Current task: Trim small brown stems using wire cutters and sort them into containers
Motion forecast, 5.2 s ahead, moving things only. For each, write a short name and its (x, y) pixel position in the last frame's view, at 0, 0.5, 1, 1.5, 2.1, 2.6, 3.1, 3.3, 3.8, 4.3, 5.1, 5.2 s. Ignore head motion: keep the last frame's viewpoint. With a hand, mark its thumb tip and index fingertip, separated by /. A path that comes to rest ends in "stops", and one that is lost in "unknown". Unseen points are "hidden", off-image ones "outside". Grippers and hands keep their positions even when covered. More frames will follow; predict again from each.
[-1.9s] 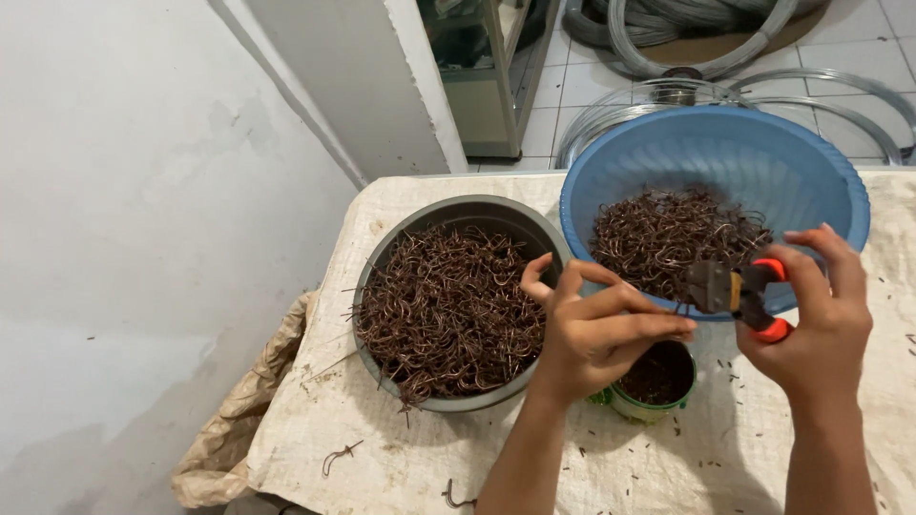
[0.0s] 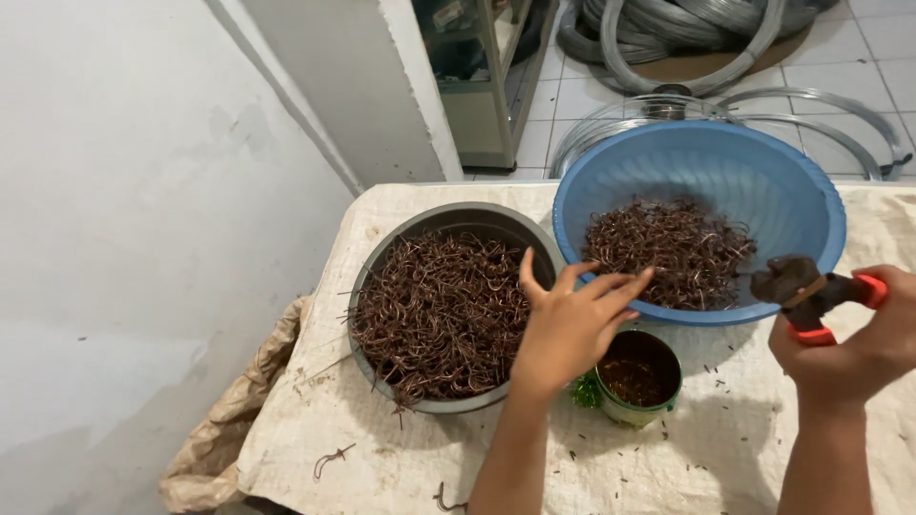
wire cutters with red and black handles: (816, 298) (815, 286) (815, 287) (781, 297) (728, 295) (700, 307) (643, 294) (594, 292) (565, 302) (557, 326) (559, 329) (564, 327)
small bent brown stem: hidden hidden hidden (541, 274) (479, 254) (515, 262) (534, 267) (504, 268) (485, 295) hidden hidden hidden
left hand: (632, 318)/(647, 268) (516, 325)/(500, 314) (538, 339)/(535, 341) (521, 275)/(516, 266) (470, 264)/(468, 251) (511, 263)/(514, 258) (528, 270)/(531, 261) (497, 267)/(499, 261) (491, 301)/(495, 275) (494, 314)/(505, 285) (501, 313)/(496, 281) (500, 312)/(495, 282)
right hand: (812, 289)/(858, 279) (810, 289)/(826, 299) (804, 289)/(813, 288) (773, 305)/(805, 266) (749, 304)/(771, 267) (722, 316)/(741, 268) (663, 315)/(667, 253) (626, 318)/(625, 253) (602, 330)/(593, 263) (598, 348)/(576, 277) (606, 351)/(579, 284) (608, 351)/(583, 284)

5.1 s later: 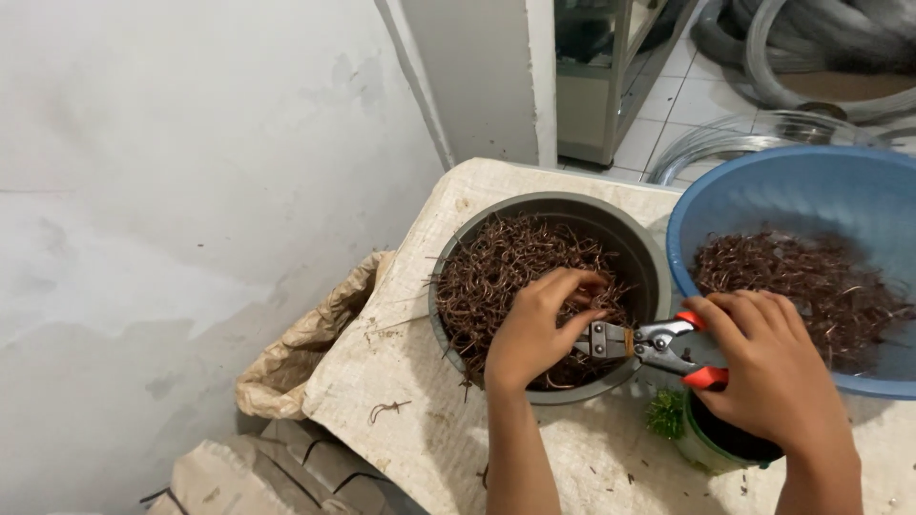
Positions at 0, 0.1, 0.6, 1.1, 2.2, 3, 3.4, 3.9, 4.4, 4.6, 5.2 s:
wire cutters with red and black handles: (654, 345) (661, 343) (683, 336) (693, 335) (701, 326) (707, 314) (743, 303) (748, 309) stops
small bent brown stem: hidden hidden hidden hidden hidden (619, 237) (648, 183) (656, 243) (656, 236) (647, 232) (662, 265)
left hand: (603, 313)/(604, 279) (602, 311)/(602, 280) (597, 291)/(604, 255) (589, 286)/(605, 258) (546, 279)/(570, 274) (610, 239)/(631, 235) (623, 218)/(647, 202) (652, 270)/(655, 250) (639, 254)/(659, 250) (635, 258)/(640, 247) (671, 275)/(648, 278)
right hand: (702, 380)/(692, 303) (705, 381)/(696, 303) (730, 379)/(725, 297) (736, 378)/(737, 296) (739, 370)/(746, 292) (742, 364)/(755, 282) (763, 358)/(781, 277) (764, 363)/(791, 281) (764, 354)/(787, 277) (767, 357)/(789, 278) (742, 341)/(770, 281)

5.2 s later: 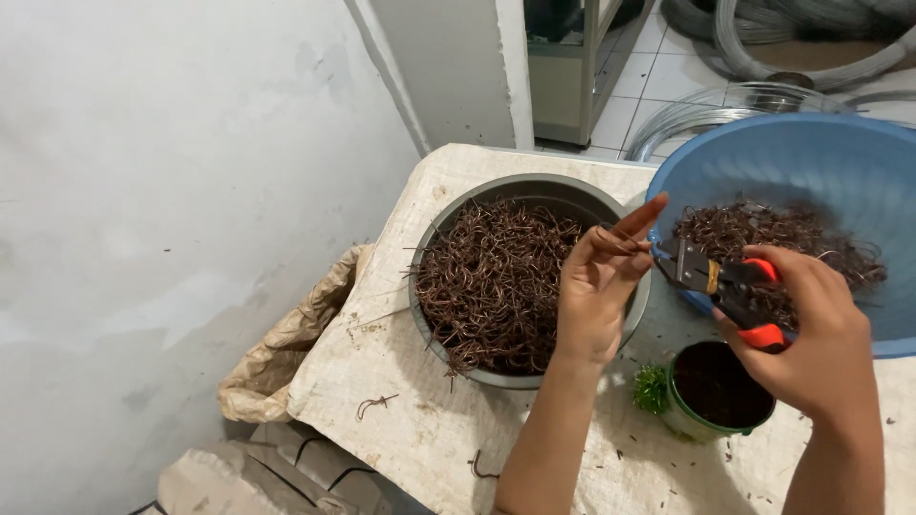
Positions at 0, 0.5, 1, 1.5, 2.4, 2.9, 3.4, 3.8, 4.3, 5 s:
wire cutters with red and black handles: (730, 285) (726, 289) (747, 292) (766, 318) (746, 315) (802, 302) (884, 290) (735, 272) (741, 276) (825, 293)
small bent brown stem: (640, 246) (641, 258) (650, 265) (678, 301) (655, 296) (687, 285) hidden hidden hidden hidden
left hand: (649, 256)/(627, 260) (658, 268)/(641, 263) (651, 274)/(645, 228) (677, 291)/(667, 300) (659, 278)/(653, 303) (679, 277)/(680, 297) (700, 273)/(706, 233) (532, 299)/(530, 287) (529, 294)/(551, 275) (661, 297)/(650, 261)
right hand: (723, 317)/(748, 255) (713, 320)/(738, 248) (754, 325)/(783, 265) (788, 336)/(820, 279) (776, 327)/(793, 295) (821, 333)/(866, 289) (822, 309)/(857, 315) (712, 315)/(752, 257) (720, 321)/(757, 260) (796, 325)/(840, 265)

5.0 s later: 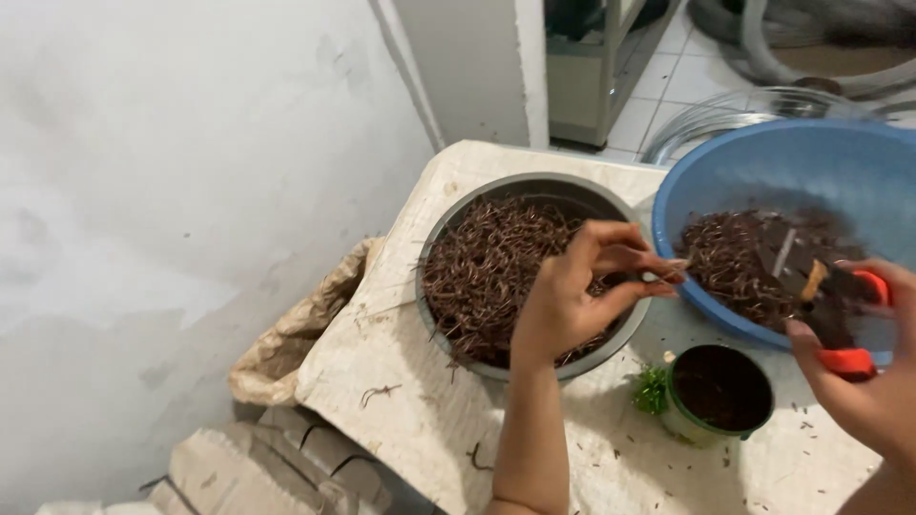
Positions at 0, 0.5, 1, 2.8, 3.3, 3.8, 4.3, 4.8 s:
wire cutters with red and black handles: (827, 295) (830, 317) (820, 303) (868, 290) (838, 279) (821, 273) (795, 266) (806, 268)
small bent brown stem: (673, 269) (707, 292) hidden hidden hidden hidden hidden hidden
left hand: (657, 290)/(647, 253) (683, 287)/(700, 283) (685, 275)/(699, 295) (709, 290)/(718, 315) (696, 289)/(707, 304) (673, 273)/(691, 294) (705, 279)/(718, 296) (695, 280)/(713, 296)
right hand: (797, 326)/(843, 267) (829, 352)/(864, 274) (845, 347)/(881, 272) outside (903, 312)/outside (865, 300)/(905, 265) (850, 314)/(877, 246) (857, 317)/(895, 243)

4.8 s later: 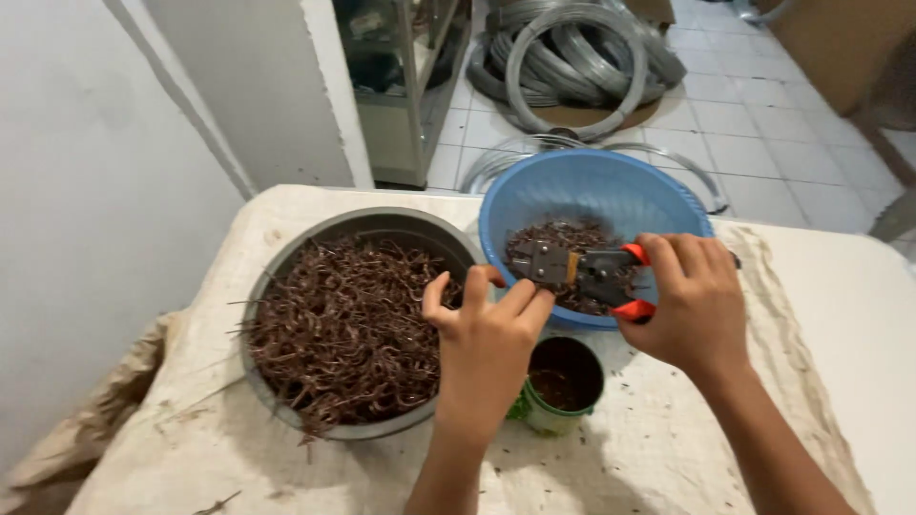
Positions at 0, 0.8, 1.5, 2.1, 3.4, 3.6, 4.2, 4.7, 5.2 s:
wire cutters with red and black handles: (594, 272) (605, 274) (608, 280) (601, 289) (588, 275) (576, 274) (582, 291) (584, 305) (588, 288)
small bent brown stem: hidden hidden hidden hidden (540, 278) (543, 273) (526, 286) (518, 288) (509, 279)
left hand: (522, 299)/(539, 310) (533, 293)/(549, 296) (542, 304)/(557, 314) (526, 319)/(548, 316) (532, 294)/(539, 292) (546, 286)/(535, 276) (525, 304)/(516, 309) (518, 304)/(511, 310) (503, 299)/(505, 291)
right hand: (633, 303)/(641, 243) (618, 314)/(634, 249) (639, 308)/(660, 249) (618, 339)/(625, 275) (615, 320)/(597, 263) (603, 320)/(579, 275) (626, 336)/(587, 286) (629, 349)/(580, 324) (622, 336)/(591, 292)

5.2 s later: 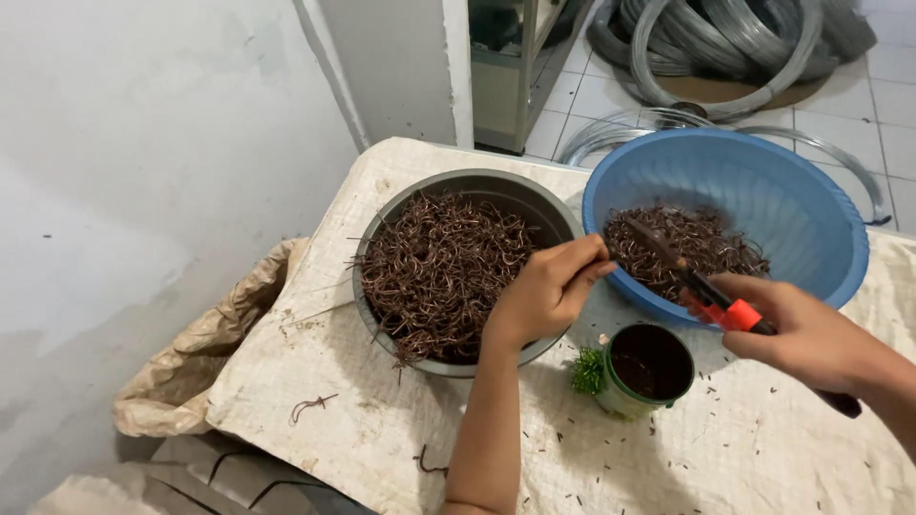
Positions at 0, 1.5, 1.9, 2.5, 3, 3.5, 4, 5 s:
wire cutters with red and black handles: (696, 279) (702, 305) (702, 305) (706, 294) (710, 291) (708, 290) (696, 285) (659, 263)
small bent brown stem: (614, 255) hidden hidden hidden hidden hidden (631, 289) (603, 260)
left hand: (604, 273)/(608, 266) (622, 305)/(624, 323) (622, 307)/(628, 320) (630, 295)/(631, 318) (628, 294)/(627, 319) (629, 294)/(629, 316) (619, 291)/(624, 310) (593, 263)/(601, 276)
right hand: (725, 335)/(697, 284) (718, 354)/(742, 267) (720, 356)/(736, 281) (742, 343)/(741, 270) (741, 332)/(744, 262) (729, 332)/(735, 245) (702, 318)/(743, 263) (691, 280)/(714, 274)

